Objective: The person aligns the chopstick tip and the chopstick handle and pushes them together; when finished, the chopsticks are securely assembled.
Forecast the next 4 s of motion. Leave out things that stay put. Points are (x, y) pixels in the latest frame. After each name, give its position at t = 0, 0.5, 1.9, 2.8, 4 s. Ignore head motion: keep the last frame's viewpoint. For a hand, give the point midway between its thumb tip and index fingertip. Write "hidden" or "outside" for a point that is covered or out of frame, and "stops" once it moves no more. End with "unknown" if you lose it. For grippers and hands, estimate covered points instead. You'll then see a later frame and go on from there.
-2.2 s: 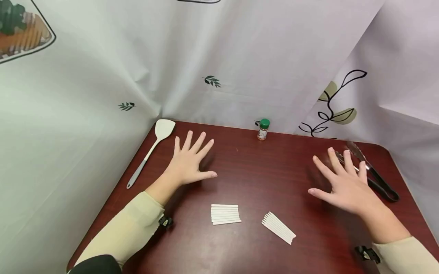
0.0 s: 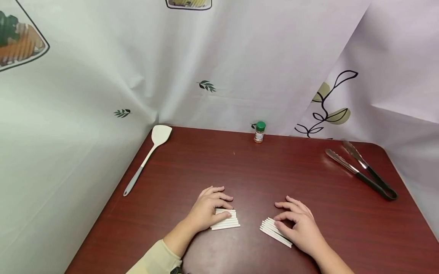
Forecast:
white chopstick handle: (225, 210) (224, 207) (246, 236) stops
white chopstick tip: (278, 223) (283, 214) (271, 244) (272, 241) (271, 239)
left hand: (229, 215) (227, 211) (252, 241) stops
right hand: (274, 226) (278, 215) (256, 248) stops

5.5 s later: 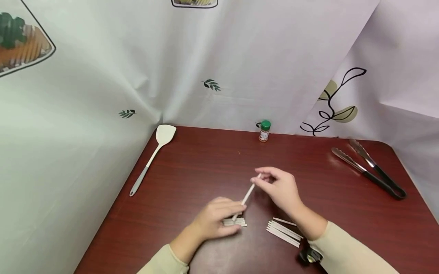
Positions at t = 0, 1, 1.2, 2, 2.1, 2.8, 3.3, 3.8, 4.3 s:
white chopstick handle: (239, 210) (231, 184) (230, 185) (219, 184) (218, 184) (216, 182) (212, 180) stops
white chopstick tip: (254, 185) (217, 162) (223, 162) (218, 162) (218, 162) (218, 162) stops
left hand: (241, 221) (211, 193) (212, 192) (215, 193) (215, 194) (213, 191) (210, 188) stops
right hand: (251, 178) (207, 168) (213, 164) (212, 164) (212, 163) (211, 165) (209, 164) (209, 163) (214, 163)

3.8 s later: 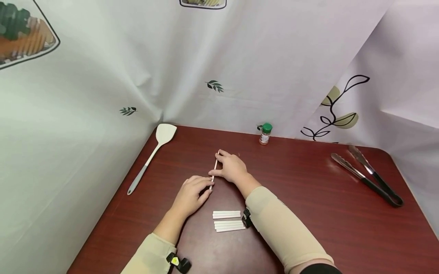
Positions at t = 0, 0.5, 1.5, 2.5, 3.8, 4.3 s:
white chopstick handle: (226, 212) (226, 212) (226, 212) (233, 215) stops
left hand: (209, 188) (210, 187) (237, 215) (237, 221) (238, 227) (237, 222)
right hand: (209, 164) (215, 164) (283, 212) (275, 234) (272, 236) (273, 230)

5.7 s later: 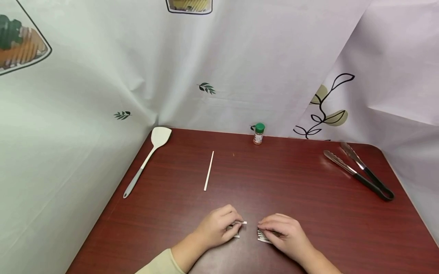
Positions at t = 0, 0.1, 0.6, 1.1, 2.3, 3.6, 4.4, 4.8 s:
white chopstick handle: (236, 223) (238, 224) (242, 233) (243, 232) (244, 232) (244, 234) (244, 230) (249, 226)
white chopstick tip: (270, 229) (270, 231) (267, 236) (267, 237) (267, 235) (266, 237) (271, 230) (272, 215)
left hand: (240, 226) (241, 228) (246, 236) (246, 236) (247, 237) (247, 241) (246, 234) (247, 235)
right hand: (259, 233) (258, 234) (254, 240) (253, 242) (255, 241) (253, 244) (258, 237) (268, 218)

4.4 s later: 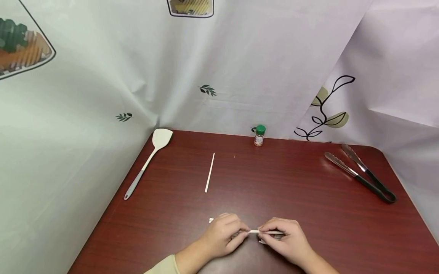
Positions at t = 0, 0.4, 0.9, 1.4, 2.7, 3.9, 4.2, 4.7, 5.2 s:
white chopstick handle: (245, 231) (250, 228) (256, 242) (252, 232) (223, 194) (217, 187) (216, 185) stops
white chopstick tip: (272, 232) (273, 217) (267, 206) (257, 196) (226, 167) (219, 167) (218, 164) stops
left hand: (247, 236) (248, 236) (256, 251) (253, 244) (220, 204) (215, 196) (214, 194) stops
right hand: (259, 239) (269, 219) (265, 202) (254, 191) (217, 173) (214, 169) stops

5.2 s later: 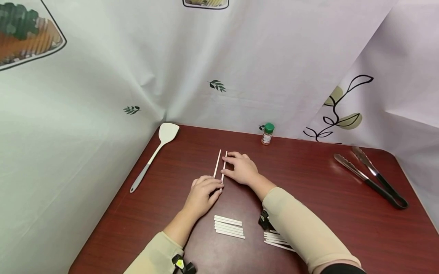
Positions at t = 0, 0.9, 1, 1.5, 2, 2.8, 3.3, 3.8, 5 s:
left hand: (219, 190) (219, 189) (220, 190) (230, 201) (236, 214) (238, 226) stops
right hand: (219, 165) (225, 169) (229, 172) (248, 196) (269, 212) (267, 232) (268, 237) (268, 239) (271, 233)

